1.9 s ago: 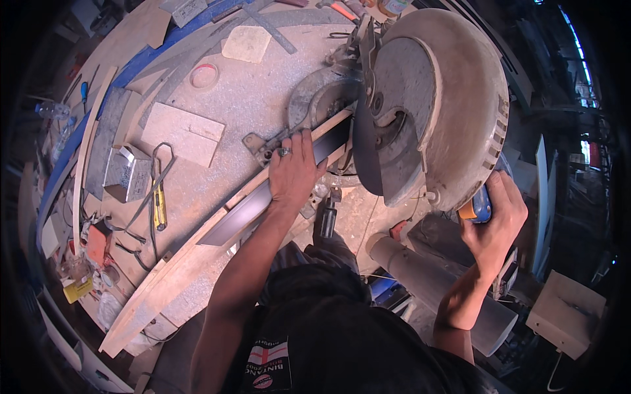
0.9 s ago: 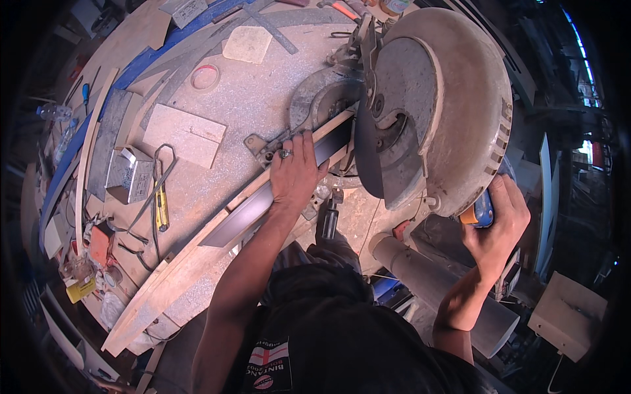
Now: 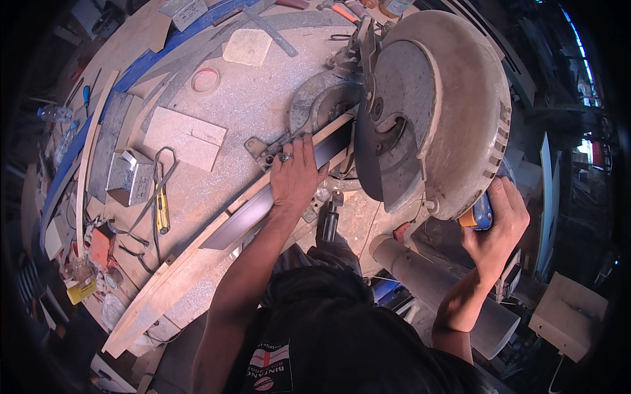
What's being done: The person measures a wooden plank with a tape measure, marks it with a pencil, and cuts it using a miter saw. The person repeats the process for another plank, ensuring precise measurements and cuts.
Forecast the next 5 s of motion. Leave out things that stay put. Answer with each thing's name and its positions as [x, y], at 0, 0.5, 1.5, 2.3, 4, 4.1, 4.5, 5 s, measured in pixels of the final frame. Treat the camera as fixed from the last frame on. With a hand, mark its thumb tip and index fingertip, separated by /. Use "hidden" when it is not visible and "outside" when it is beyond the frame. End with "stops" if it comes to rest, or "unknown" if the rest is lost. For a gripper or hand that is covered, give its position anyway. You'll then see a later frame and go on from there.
miter saw with blue handle: [421, 116] [421, 114] [426, 134] [413, 146] [411, 157] [411, 158] [414, 155] [407, 142]
black strip with mitered ends: [268, 197] [266, 198] [260, 191] [256, 184] [254, 182] [254, 181] stops
left hand: [324, 167]/[306, 135] [323, 166]/[304, 133] [319, 160]/[300, 130] [318, 151]/[299, 126] stops
right hand: [467, 204]/[480, 174] [465, 204]/[479, 171] [459, 193]/[469, 158] [452, 180]/[471, 145] [454, 178]/[471, 143] [454, 178]/[472, 143] [456, 176]/[473, 143] [453, 170]/[470, 128]

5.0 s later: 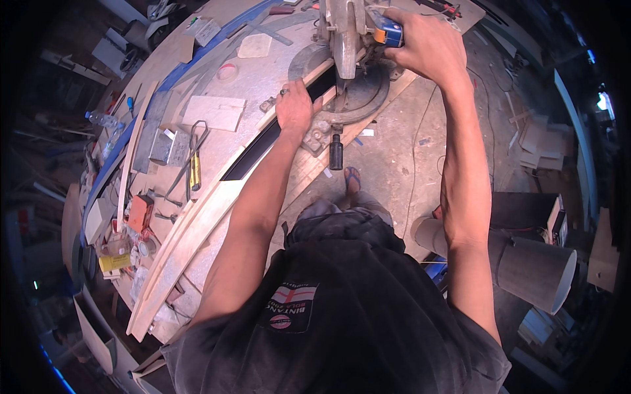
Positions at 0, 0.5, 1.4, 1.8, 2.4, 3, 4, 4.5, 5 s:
miter saw with blue handle: [347, 39] [347, 39] [350, 33] [354, 30] [357, 27] [356, 27] [354, 28] stops
black strip with mitered ends: [272, 132] [271, 132] [280, 135] [285, 137] stops
right hand: [396, 48]/[387, 14] [395, 48]/[386, 13] [408, 52]/[402, 19] [417, 56]/[411, 21] [404, 58]/[414, 36] [404, 58]/[419, 37] [411, 60]/[416, 35] [411, 60]/[413, 32] [415, 68]/[415, 33]

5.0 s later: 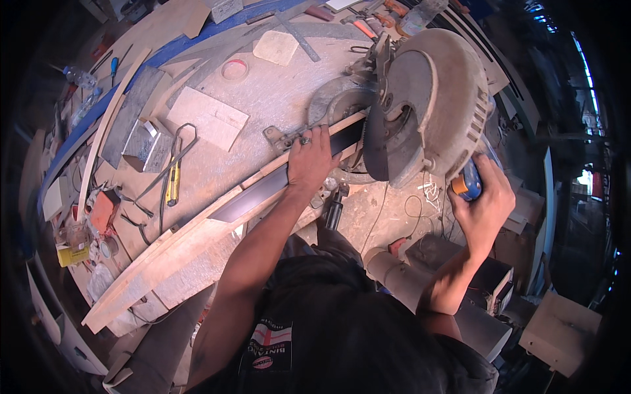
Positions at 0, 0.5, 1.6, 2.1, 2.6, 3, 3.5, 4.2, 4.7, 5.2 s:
miter saw with blue handle: [416, 106] [413, 109] [411, 111] [415, 111] [445, 72] [451, 68] [422, 121] [420, 124] [411, 117] [414, 114]
right hand: [456, 189]/[476, 156] [453, 177]/[465, 153] [446, 183]/[461, 160] [452, 189]/[469, 160] [521, 114]/[530, 81] [523, 104]/[533, 78] [447, 208]/[477, 180] [443, 201]/[476, 177] [445, 181]/[469, 153] [445, 182]/[460, 156]

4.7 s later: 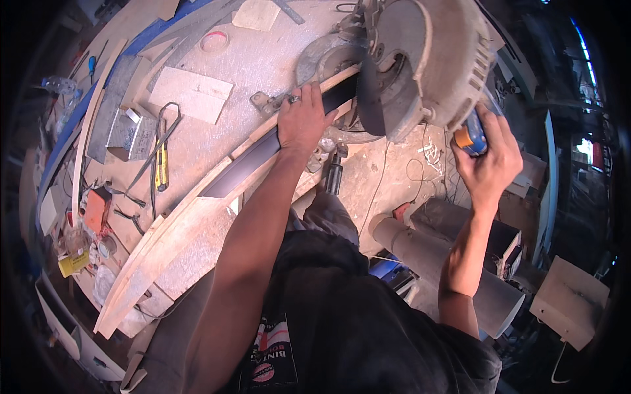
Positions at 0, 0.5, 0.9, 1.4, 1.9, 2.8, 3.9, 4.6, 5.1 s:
miter saw with blue handle: [409, 64] [399, 58] [401, 59] [401, 60] [401, 60] [408, 46] [401, 60] stops
right hand: [453, 132]/[477, 102] [453, 134]/[467, 105] [453, 134]/[468, 104] [454, 134]/[469, 104] [453, 138]/[469, 106] [469, 123]/[479, 101] [454, 133]/[465, 117] stops

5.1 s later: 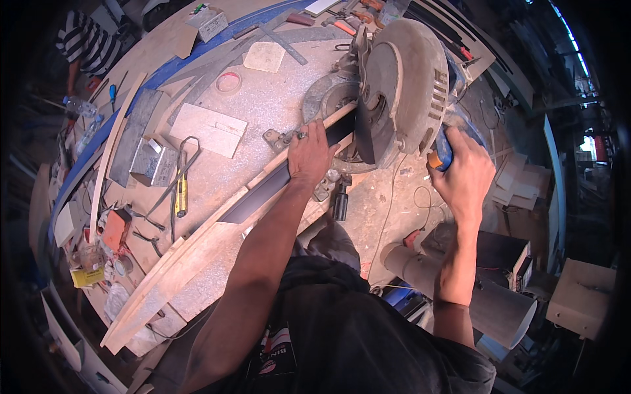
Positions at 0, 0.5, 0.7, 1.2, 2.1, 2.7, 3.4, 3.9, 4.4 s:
miter saw with blue handle: [396, 93] [396, 95] [395, 96] [396, 97] [393, 100] [416, 55] [423, 39] stops
black strip with mitered ends: [282, 174] [283, 173] [282, 174] [283, 174] [280, 173] [278, 172] [272, 168] [277, 159] [292, 177]
left hand: [337, 146]/[318, 120] [337, 147]/[318, 120] [337, 146]/[318, 121] [336, 147]/[317, 120] [335, 145]/[318, 120] [333, 143]/[315, 117] [318, 145]/[294, 118] [281, 180]/[258, 165] [298, 187]/[280, 175]
right hand: [438, 154]/[446, 138] [436, 159]/[442, 143] [434, 161]/[440, 143] [430, 162]/[441, 148] [425, 171]/[431, 140] [479, 74]/[482, 37] [482, 7]/outside [464, 148]/[460, 156] [415, 229]/[412, 232]

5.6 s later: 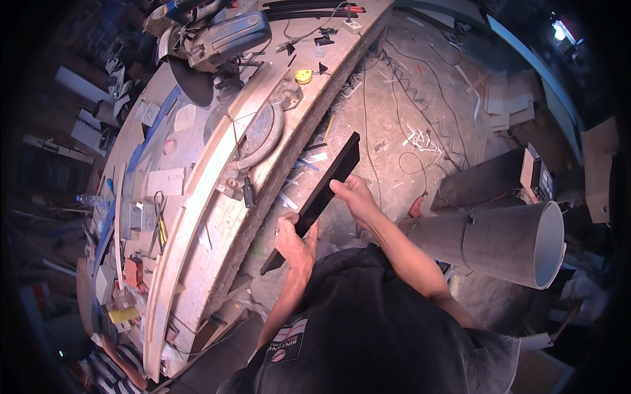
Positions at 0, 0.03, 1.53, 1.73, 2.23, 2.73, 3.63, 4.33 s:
black strip with mitered ends: [315, 204] [315, 201] [276, 191] [277, 191] [308, 185] [321, 170] [380, 73] [335, 132]
left hand: [316, 221]/[297, 217] [315, 220]/[297, 216] [268, 208]/[262, 201] [272, 208]/[264, 202] [312, 202]/[294, 199] [329, 190]/[312, 189] [381, 93]/[363, 86] [323, 151]/[325, 150]
right hand: [330, 180]/[325, 176] [330, 180]/[325, 176] [361, 135]/[359, 126] [358, 134]/[355, 129] [336, 155]/[331, 160] [343, 145]/[338, 150] [388, 56]/[395, 66] [364, 82]/[358, 85]

